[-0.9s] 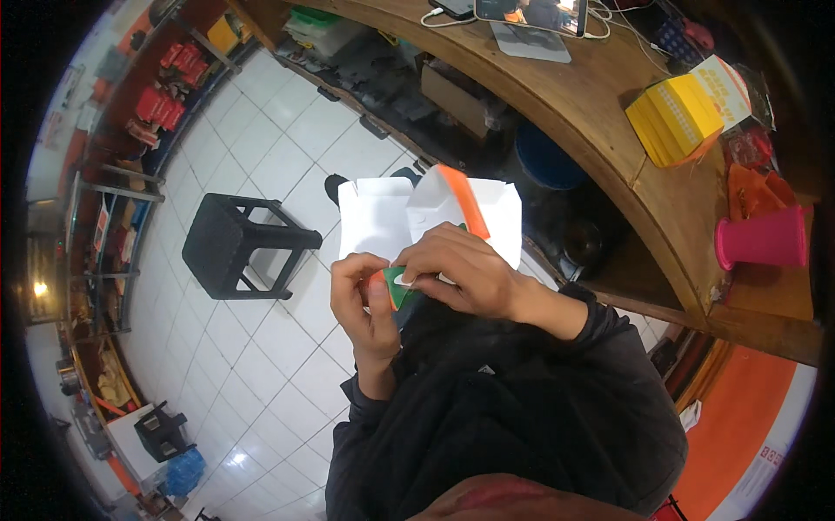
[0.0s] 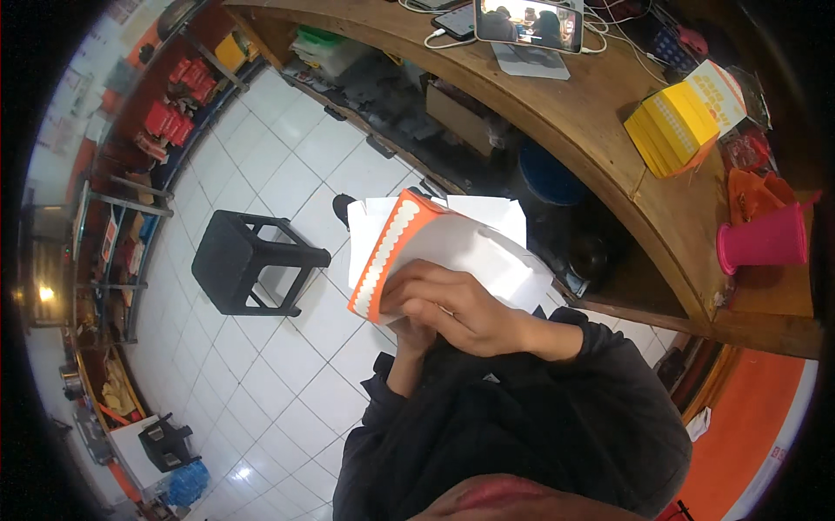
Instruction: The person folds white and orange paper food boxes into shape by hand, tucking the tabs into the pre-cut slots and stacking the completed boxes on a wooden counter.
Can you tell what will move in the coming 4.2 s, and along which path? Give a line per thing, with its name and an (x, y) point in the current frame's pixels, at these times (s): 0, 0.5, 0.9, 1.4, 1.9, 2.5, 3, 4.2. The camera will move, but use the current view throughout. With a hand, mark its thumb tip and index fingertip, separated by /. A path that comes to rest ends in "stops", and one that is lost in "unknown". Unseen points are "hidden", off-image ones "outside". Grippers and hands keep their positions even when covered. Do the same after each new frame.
orange, yellow and green paper food box: (444, 254) (437, 307) (425, 311) (436, 303) (452, 258) (712, 101) (673, 105) (685, 108)
left hand: (409, 334)/(396, 259) (341, 365)/(384, 243) (347, 304)/(345, 266) (393, 282)/(398, 260) (413, 252)/(425, 223) (694, 112)/(653, 44) (677, 118)/(645, 76) (502, 267)/(495, 237)
right hand: (404, 313)/(393, 306) (459, 293)/(430, 250) (427, 284)/(417, 275) (446, 261)/(430, 252) (509, 223)/(514, 193) (769, 107)/(769, 84) (679, 93)/(677, 60) (527, 234)/(521, 224)

